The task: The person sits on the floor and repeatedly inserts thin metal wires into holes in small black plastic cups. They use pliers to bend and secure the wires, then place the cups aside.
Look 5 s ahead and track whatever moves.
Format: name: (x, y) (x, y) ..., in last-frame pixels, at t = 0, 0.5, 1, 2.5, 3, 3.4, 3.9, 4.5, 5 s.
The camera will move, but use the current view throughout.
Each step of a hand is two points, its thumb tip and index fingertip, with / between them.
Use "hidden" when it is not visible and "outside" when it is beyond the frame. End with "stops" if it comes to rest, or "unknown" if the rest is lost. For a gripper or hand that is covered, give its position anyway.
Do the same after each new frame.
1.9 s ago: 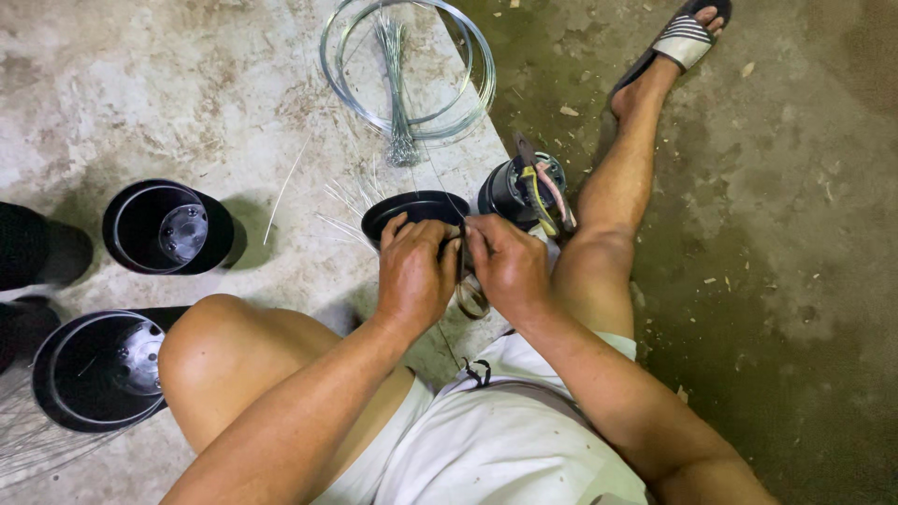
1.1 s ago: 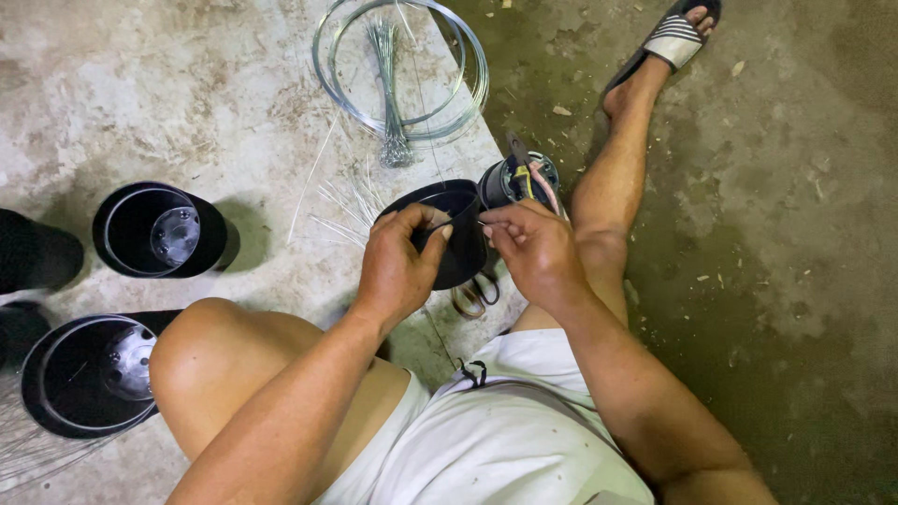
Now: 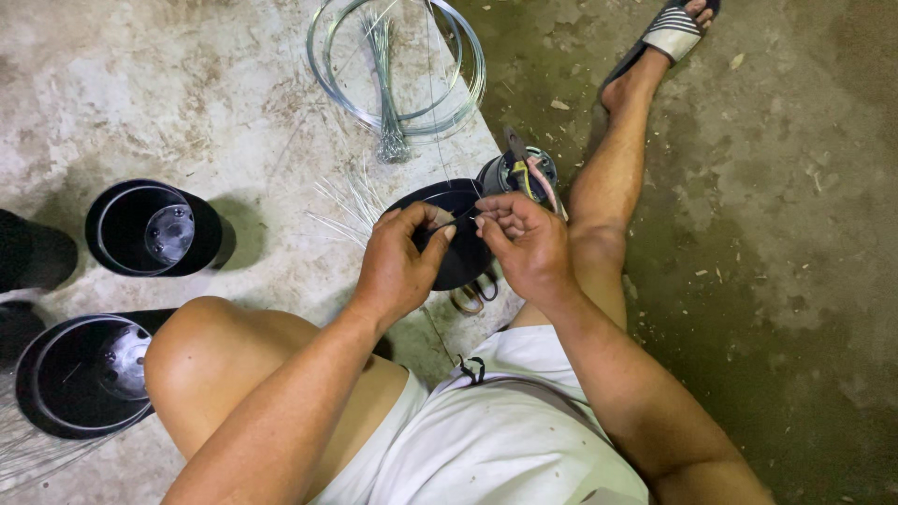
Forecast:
small black plastic cup: (446, 231) (425, 207) (448, 261) (426, 295) (433, 304) (437, 303) (436, 295) stops
thin wire hanger with hook: (438, 119) (451, 128) hidden hidden (549, 192) (538, 181) (522, 160) (501, 172) (488, 159)
left hand: (450, 232)/(444, 223) (455, 236)/(452, 230) (455, 233)/(445, 218) (469, 250)/(468, 245) (476, 260)/(470, 263) (459, 230)/(457, 234) (438, 208)/(439, 215) (438, 205)/(434, 209) (433, 206)/(426, 210)
right hand: (483, 222)/(480, 207) (477, 221)/(477, 211) (470, 219)/(468, 216) (477, 230)/(454, 225) (494, 253)/(489, 242) (494, 236)/(494, 230) (477, 261)/(471, 253) (462, 261)/(460, 253) (456, 261)/(452, 255)

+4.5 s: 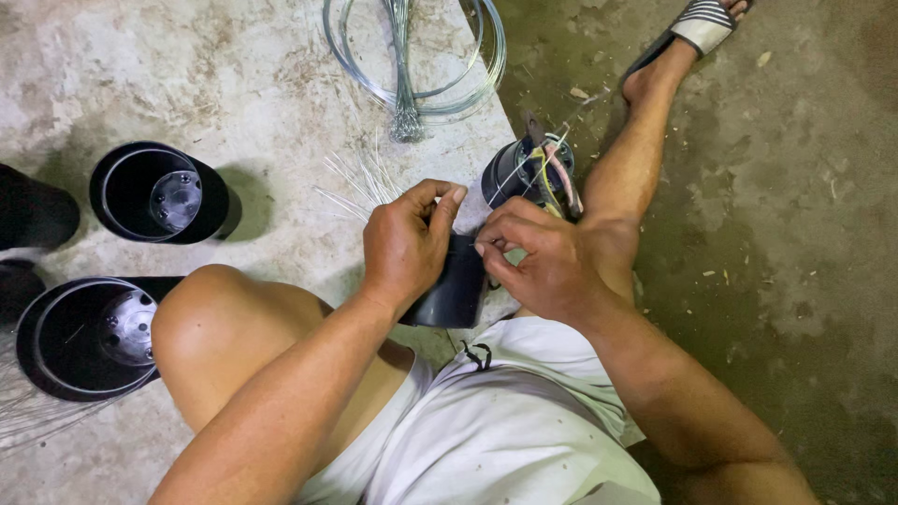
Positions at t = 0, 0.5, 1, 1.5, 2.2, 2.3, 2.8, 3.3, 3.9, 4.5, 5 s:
small black plastic cup: (448, 282) (446, 283) (446, 272) (447, 277) (448, 285) (448, 284) (472, 255) (478, 269) (484, 282) (482, 276) (471, 269)
thin wire hanger with hook: (529, 161) (516, 148) (505, 99) (513, 109) (504, 118) (523, 118) (510, 105) (529, 118) (530, 119) (511, 109) (488, 121)
left hand: (460, 192)/(455, 196) (455, 193)/(446, 196) (448, 181)/(439, 191) (463, 189)/(453, 194) (467, 196)/(455, 203) (467, 197)/(455, 204) (483, 240)/(482, 239) (486, 257)/(486, 251) (500, 263)/(489, 252) (493, 239)/(487, 242) (486, 224)/(480, 222)
right hand: (482, 251)/(481, 243) (476, 251)/(473, 245) (492, 247)/(493, 198) (488, 239)/(479, 231) (473, 250)/(472, 249) (475, 251)/(477, 250) (490, 251)/(498, 242) (494, 261)/(513, 248) (503, 268)/(498, 243) (495, 270)/(498, 256) (504, 268)/(498, 264)

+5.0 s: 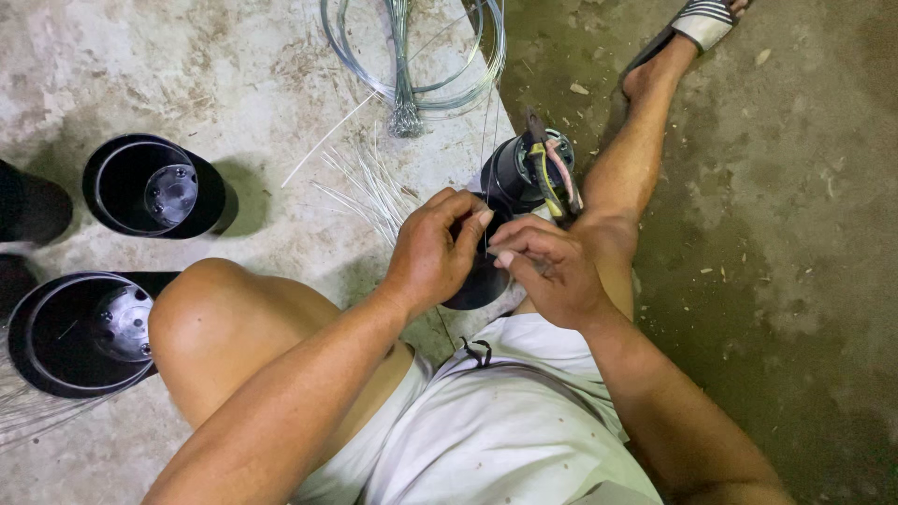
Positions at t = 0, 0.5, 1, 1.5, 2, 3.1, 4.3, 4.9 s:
small black plastic cup: (471, 262) (467, 269) (471, 274) (473, 278) (480, 255) (463, 234) (363, 197) (163, 262)
thin wire hanger with hook: (488, 112) (512, 112) (518, 112) (528, 112) (501, 96) (450, 169) (291, 149) outside
left hand: (486, 216)/(480, 215) (490, 225)/(485, 222) (495, 223)/(486, 223) (498, 228)/(488, 226) (492, 212)/(484, 198) (445, 152)/(440, 152) (308, 154)/(310, 130) outside
right hand: (505, 261)/(498, 257) (488, 256)/(496, 258) (495, 272)/(490, 257) (491, 273)/(489, 261) (486, 274)/(483, 264) (463, 280)/(461, 275) (413, 247)/(395, 210) (246, 303)/(225, 300)

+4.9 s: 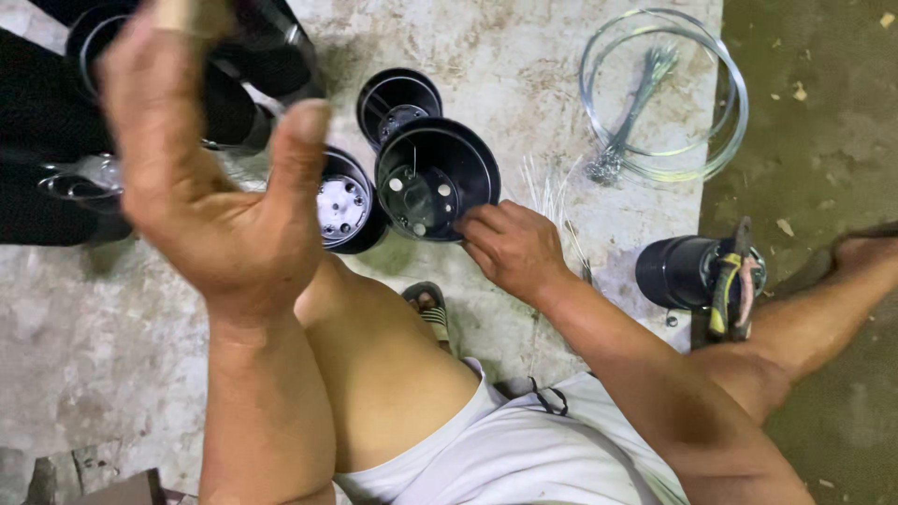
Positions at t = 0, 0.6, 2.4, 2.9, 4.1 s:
small black plastic cup: (436, 180) (313, 191) (357, 193) stops
thin wire hanger with hook: (302, 119) (193, 208) hidden hidden hidden
left hand: (317, 126)/(209, 61) (177, 188)/(109, 168) unknown
right hand: (468, 244)/(460, 233) (362, 242)/(360, 231) (623, 301)/(620, 299) (689, 312)/(679, 310) (627, 299)/(607, 305)

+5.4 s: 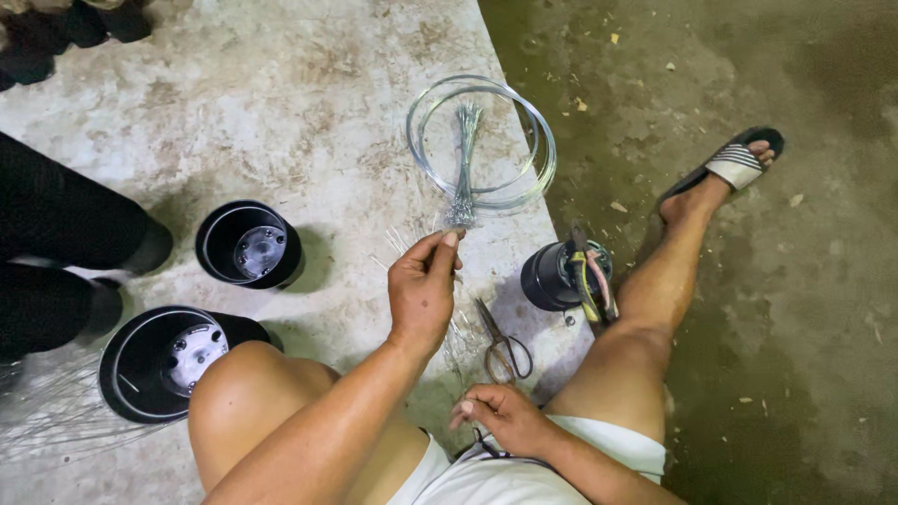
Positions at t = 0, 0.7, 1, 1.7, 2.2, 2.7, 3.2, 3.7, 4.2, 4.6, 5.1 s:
thin metal wire strand: (457, 302) (515, 282) (514, 286) (501, 279) (502, 282) (505, 295) (506, 300) (504, 300) (506, 298) (518, 305) (518, 306)
metal scissors: (501, 344) (501, 344) (501, 344) (495, 336) (513, 334) (539, 327) (540, 321) (520, 320) (507, 342) (524, 355) (524, 355)
left hand: (454, 239)/(463, 235) (508, 294)/(510, 298) (510, 296)/(510, 295) (496, 289)/(497, 284) (496, 291)/(497, 287) (502, 302)/(506, 296) (505, 306)/(506, 301) (503, 304)/(503, 301) (502, 304)/(504, 301) (513, 314)/(516, 310) (511, 316)/(512, 315)
right hand: (465, 404)/(458, 411) (523, 283)/(521, 288) (523, 284)/(522, 287) (504, 365)/(511, 351) (508, 344)/(521, 349) (526, 354)/(526, 339) (524, 346)/(533, 338) (515, 330)/(529, 335) (508, 342)/(520, 343) (532, 307)/(527, 302) (532, 304)/(527, 308)

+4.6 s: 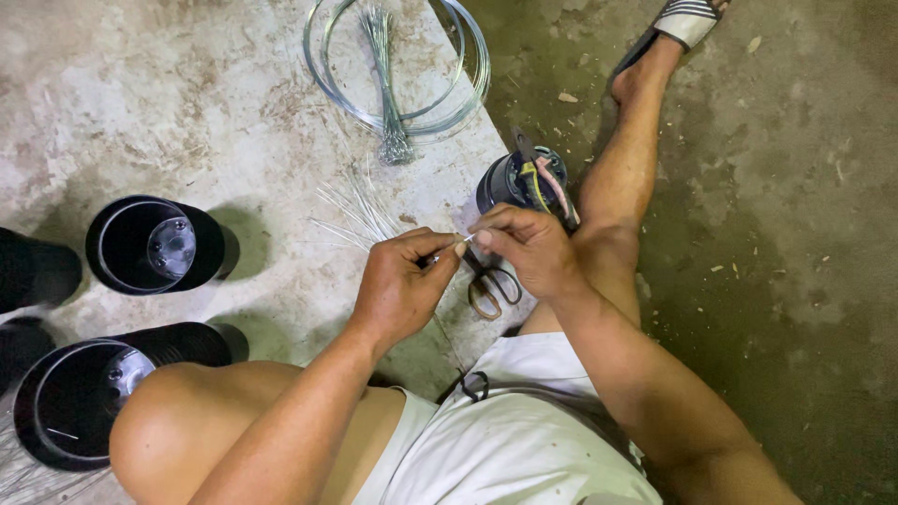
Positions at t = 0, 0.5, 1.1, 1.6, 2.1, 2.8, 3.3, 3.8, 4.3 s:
thin metal wire strand: (464, 240) (464, 240) (462, 248) (471, 255) (448, 219) (463, 248) (450, 211) (452, 243) (458, 240)
left hand: (459, 251)/(462, 245) (457, 253)/(460, 251) (456, 256)/(460, 249) (462, 266)/(467, 257) (443, 236)/(453, 215) (456, 251)/(457, 234) (438, 216)/(433, 197) stops
right hand: (482, 238)/(476, 233) (481, 235)/(476, 239) (490, 253)/(480, 227) (481, 261)/(481, 250) (470, 212)/(477, 212) (478, 248)/(474, 239) (478, 232)/(472, 234) (471, 239)/(469, 246) (475, 240)/(474, 246)

